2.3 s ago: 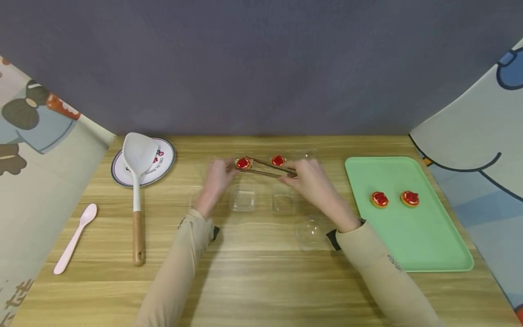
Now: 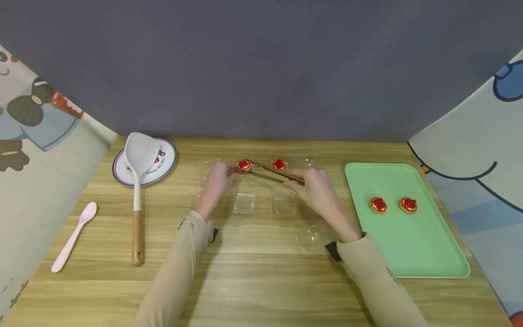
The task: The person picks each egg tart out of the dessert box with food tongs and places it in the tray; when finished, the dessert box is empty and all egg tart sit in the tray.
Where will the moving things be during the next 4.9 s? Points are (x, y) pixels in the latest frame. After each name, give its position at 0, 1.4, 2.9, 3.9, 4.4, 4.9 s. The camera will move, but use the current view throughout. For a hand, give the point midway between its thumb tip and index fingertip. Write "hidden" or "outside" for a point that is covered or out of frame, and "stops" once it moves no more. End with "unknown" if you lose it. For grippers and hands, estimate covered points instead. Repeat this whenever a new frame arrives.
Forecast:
metal food tongs: (276, 174) (293, 179) (342, 214) (392, 246) (415, 259) (430, 280)
egg tart with red topping: (244, 165) (257, 164) (299, 186) (348, 207) (369, 215) (381, 231)
clear plastic dessert box base: (244, 170) (244, 169) (246, 169) (255, 159) stops
right hand: (286, 178) (308, 186) (361, 226) (417, 263) (446, 281) (458, 300)

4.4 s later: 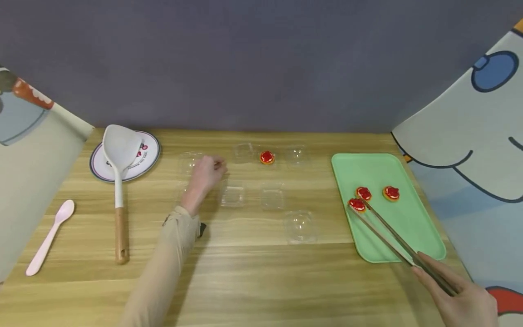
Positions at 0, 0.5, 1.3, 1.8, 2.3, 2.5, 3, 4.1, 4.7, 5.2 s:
metal food tongs: (399, 245) (412, 264) (417, 263) (420, 262) (369, 207) (347, 188) (311, 169) (299, 166) stops
egg tart with red topping: (357, 205) (368, 221) (369, 226) stops
left hand: (227, 165) (226, 165) (226, 165) (227, 161) (244, 153) (253, 151) (264, 153) (263, 156) (263, 163) (263, 166)
right hand: (427, 265) (436, 281) unknown

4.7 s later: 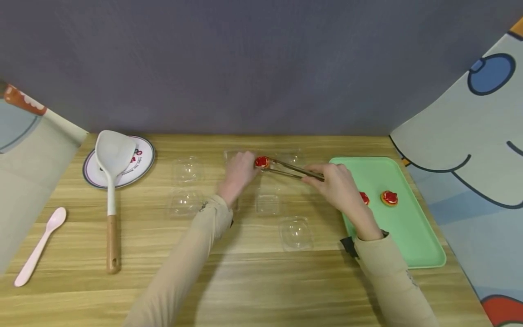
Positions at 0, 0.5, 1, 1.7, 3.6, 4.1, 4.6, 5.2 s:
metal food tongs: (293, 170) (295, 170) (307, 172) (342, 191) (446, 277) (442, 273) (437, 268) (345, 230)
egg tart with red topping: (262, 163) (265, 162) (272, 160) (301, 167) (399, 230) stops
left hand: (259, 168) (259, 171) (260, 171) (258, 170) (254, 169) (254, 170) (253, 172) (250, 174)
right hand: (305, 174) (309, 175) (321, 178) (359, 201) (474, 296) unknown

